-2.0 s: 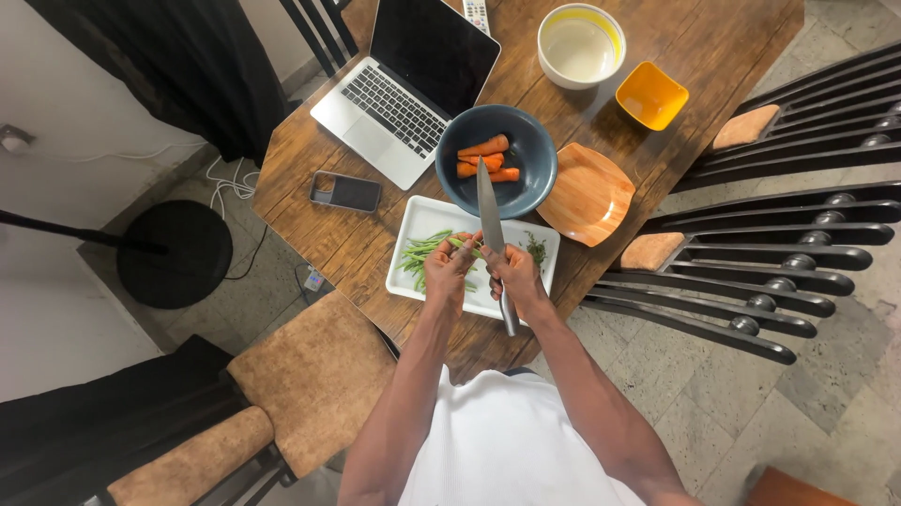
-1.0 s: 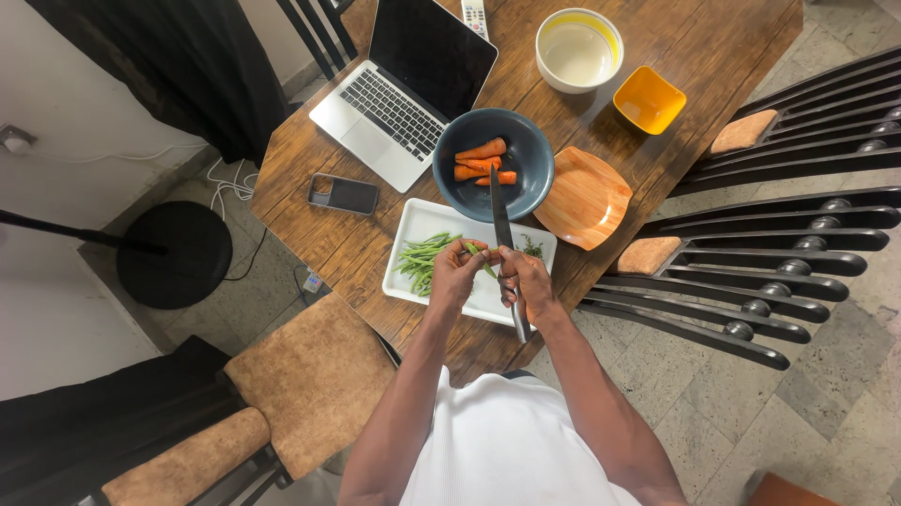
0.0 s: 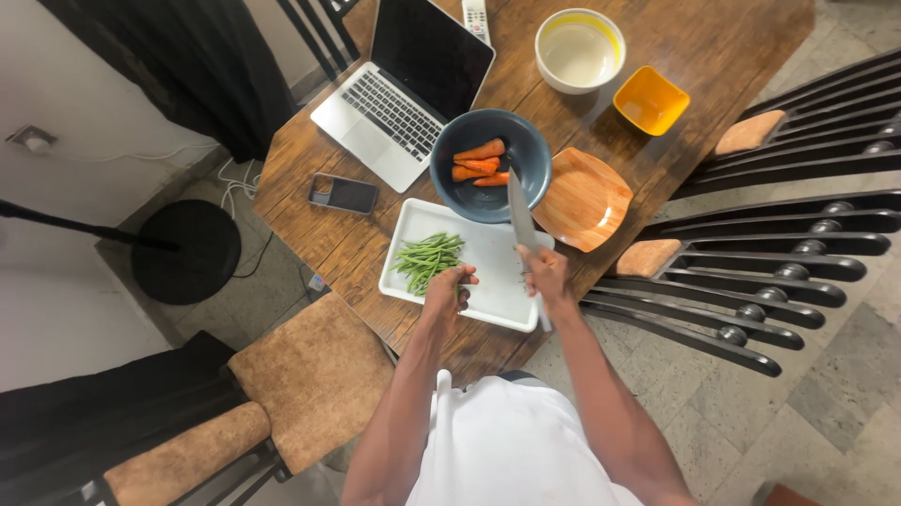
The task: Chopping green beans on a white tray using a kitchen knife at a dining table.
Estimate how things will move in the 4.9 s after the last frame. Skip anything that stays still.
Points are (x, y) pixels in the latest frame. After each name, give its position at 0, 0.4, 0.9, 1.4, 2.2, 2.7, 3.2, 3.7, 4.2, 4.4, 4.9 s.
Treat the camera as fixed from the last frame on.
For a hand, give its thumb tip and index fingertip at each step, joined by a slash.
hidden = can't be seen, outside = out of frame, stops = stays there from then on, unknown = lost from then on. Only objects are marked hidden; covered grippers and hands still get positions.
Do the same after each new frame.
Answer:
steel kitchen knife: (528, 245) (543, 241) (545, 244) (544, 251) (541, 250) (557, 274) (560, 279) (530, 307) (530, 309) (545, 310) (562, 317)
single green bean: (459, 287) (418, 276) (409, 271) hidden hidden hidden hidden hidden hidden hidden hidden
left hand: (460, 268)/(472, 271) (417, 269)/(422, 267) (418, 269)/(421, 269) (439, 259)/(445, 256) (507, 201)/(507, 188) (519, 171)/(515, 173) (508, 191)/(508, 187) (475, 302)/(448, 232) (449, 289)/(439, 228) (463, 282)/(454, 233) (506, 284)/(498, 255)
right hand: (519, 248)/(519, 264) (541, 253)/(545, 255) (535, 254)/(547, 265) (536, 265)/(553, 271) (542, 262)/(547, 267) (558, 285)/(559, 295) (559, 290)/(560, 296) (535, 319)/(538, 319) (534, 330)/(538, 322) (541, 332)/(548, 327) (555, 327)/(561, 324)

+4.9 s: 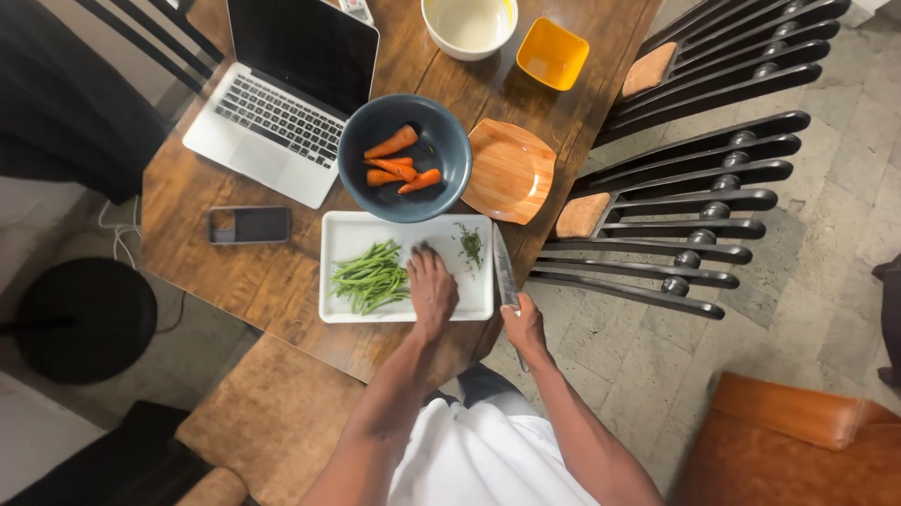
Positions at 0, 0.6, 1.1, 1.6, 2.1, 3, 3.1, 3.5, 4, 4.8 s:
steel kitchen knife: (510, 295) (505, 279) (515, 283) (518, 284) (517, 255) (530, 282) (531, 284) (536, 280) (553, 277) (547, 281)
small pile of green bean trimmings: (470, 246) (470, 246) (476, 232) (481, 239) (476, 241) (450, 255) (454, 254) (495, 200) (499, 174) (504, 171)
left hand: (447, 278)/(431, 251) (489, 270)/(463, 230) (482, 233)/(470, 214) (489, 254)/(488, 229) (488, 250)/(488, 242) (444, 232)/(443, 248) (451, 229)/(447, 247) (501, 182)/(500, 197) (507, 162)/(502, 172) (517, 156)/(507, 166)
right hand: (505, 307)/(511, 302) (503, 289)/(505, 287) (513, 297)/(513, 300) (516, 293)/(512, 293) (513, 264)/(508, 263) (529, 293)/(521, 293) (529, 295)/(522, 296) (535, 293)/(528, 292) (552, 291)/(543, 288) (547, 292)/(539, 291)

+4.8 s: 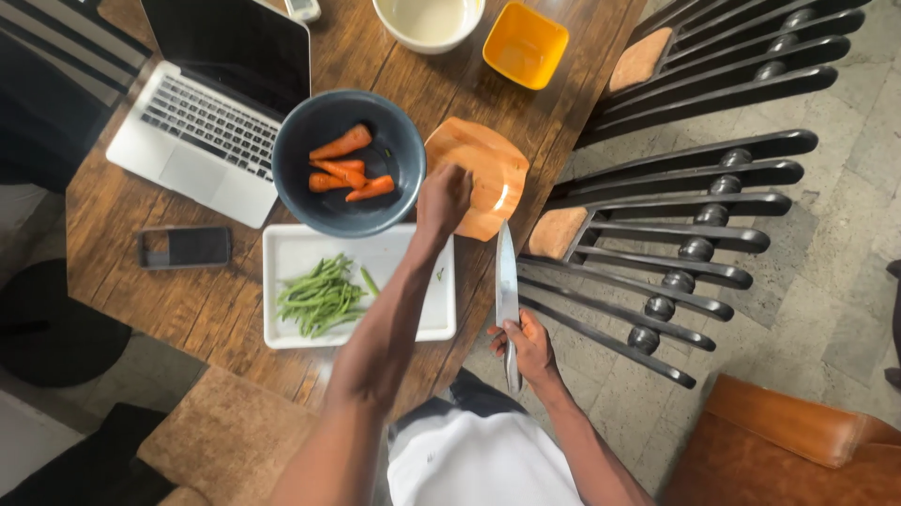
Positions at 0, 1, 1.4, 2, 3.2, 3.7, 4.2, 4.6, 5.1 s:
steel kitchen knife: (507, 306) (470, 293) (469, 295) (466, 296) (461, 298) (460, 299) (478, 294) (487, 296) (467, 298)
left hand: (470, 172)/(459, 182) (430, 282)/(434, 272) (435, 279)/(442, 269) (417, 295)/(419, 287) (423, 293)/(420, 273) (430, 285)/(435, 279) (437, 235)/(433, 238) (415, 249)/(416, 250) (434, 292)/(431, 288)
right hand: (506, 320)/(498, 317) (469, 305)/(462, 302) (469, 305)/(461, 303) (469, 306)/(463, 307) (465, 309)/(459, 309) (465, 310)/(459, 310) (479, 304)/(473, 301) (487, 306)/(482, 302) (470, 309)/(464, 309)

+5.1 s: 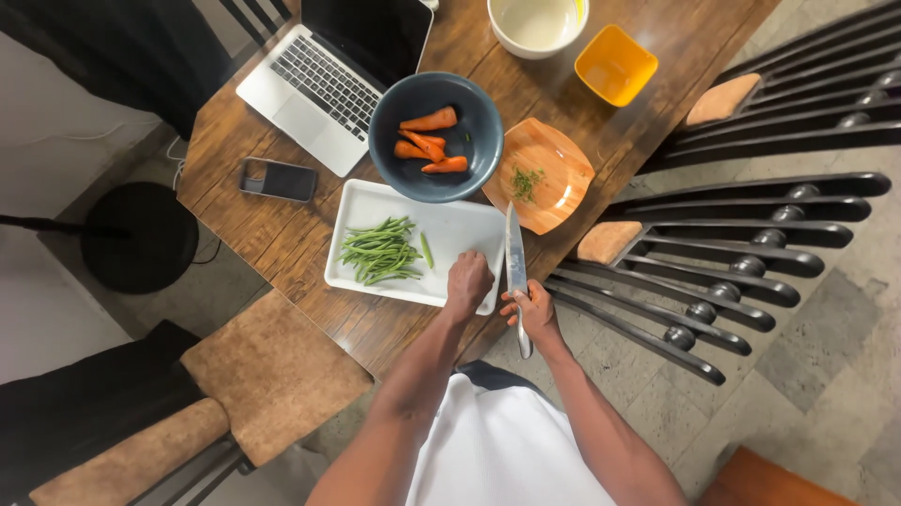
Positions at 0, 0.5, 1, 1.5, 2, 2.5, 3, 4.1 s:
steel kitchen knife: (517, 280) (529, 283) (469, 283) (457, 282) (451, 276) (439, 267) (409, 249) (409, 249)
bunch of green beans: (380, 250) (380, 250) (380, 250) (368, 241) (357, 231) (327, 224) (341, 219) (370, 249)
left hand: (485, 270)/(482, 266) (496, 223)/(496, 220) (391, 281)/(384, 245) (378, 258)/(380, 239) (367, 241)/(367, 231) (337, 213)/(331, 212) (351, 199)/(340, 201) (391, 247)/(394, 241)
right hand: (517, 291)/(511, 291) (528, 296)/(525, 300) (478, 298)/(482, 296) (463, 296)/(470, 290) (456, 289)/(463, 287) (442, 288)/(448, 275) (422, 232)/(412, 238) (353, 224)/(363, 198)

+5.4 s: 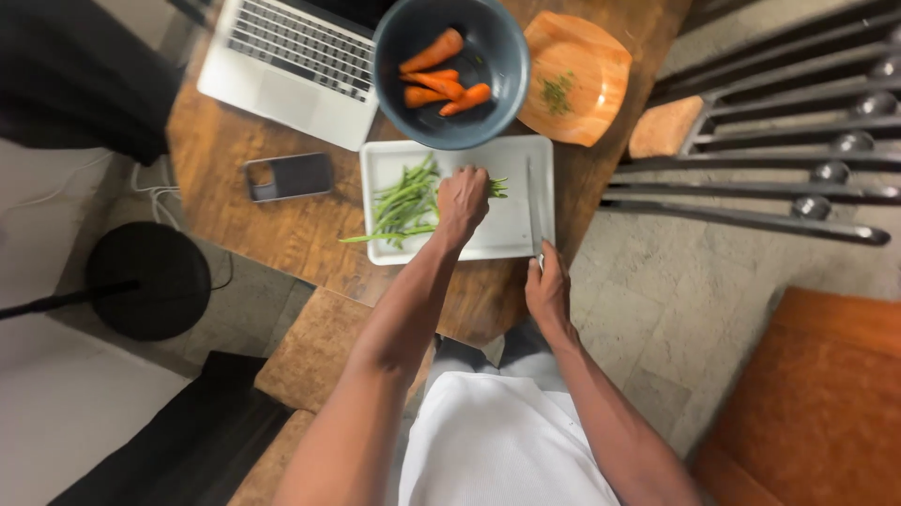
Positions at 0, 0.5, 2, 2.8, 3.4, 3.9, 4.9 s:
steel kitchen knife: (536, 236) (530, 230) (530, 224) (606, 121) (524, 244) (520, 230) (533, 182)
bunch of green beans: (476, 187) (485, 190) stops
left hand: (475, 193)/(477, 189) (485, 201)/(492, 174) (498, 219)/(501, 188) (499, 213)/(505, 187) (510, 212)/(512, 187) (511, 207)/(511, 188) (507, 204)/(510, 185)
right hand: (532, 262)/(543, 242) (530, 265)/(533, 237) (529, 243)/(537, 248) (584, 133)/(589, 143) (518, 261)/(522, 265) (519, 256)/(525, 255) (517, 194)/(523, 199)

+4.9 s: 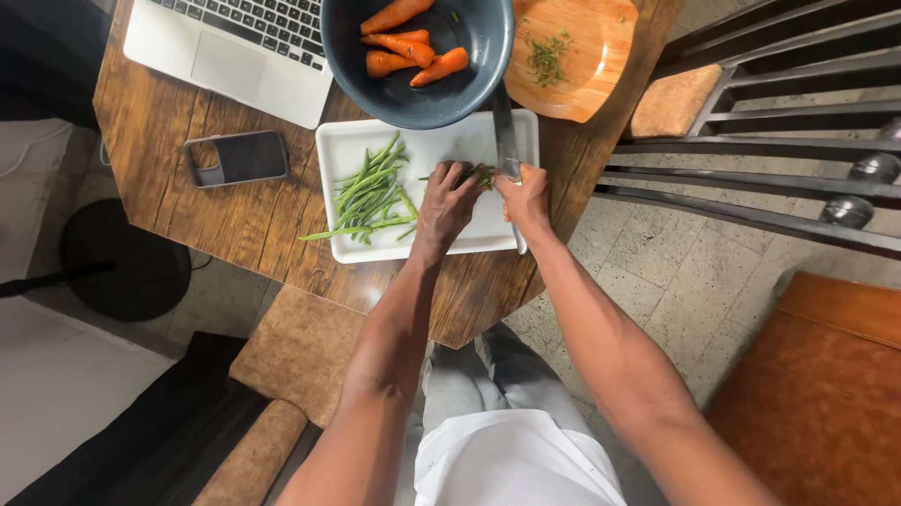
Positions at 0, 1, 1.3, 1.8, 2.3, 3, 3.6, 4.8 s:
steel kitchen knife: (510, 162) (585, 78) (582, 129) (504, 228) (501, 218) (516, 224) (499, 215) (522, 226)
right hand: (494, 176)/(501, 181) (565, 87)/(569, 92) (571, 143)/(566, 155) (501, 246)/(507, 254) (499, 245)/(508, 241) (515, 248)/(523, 243) (501, 237)/(507, 240) (543, 256)/(545, 250)

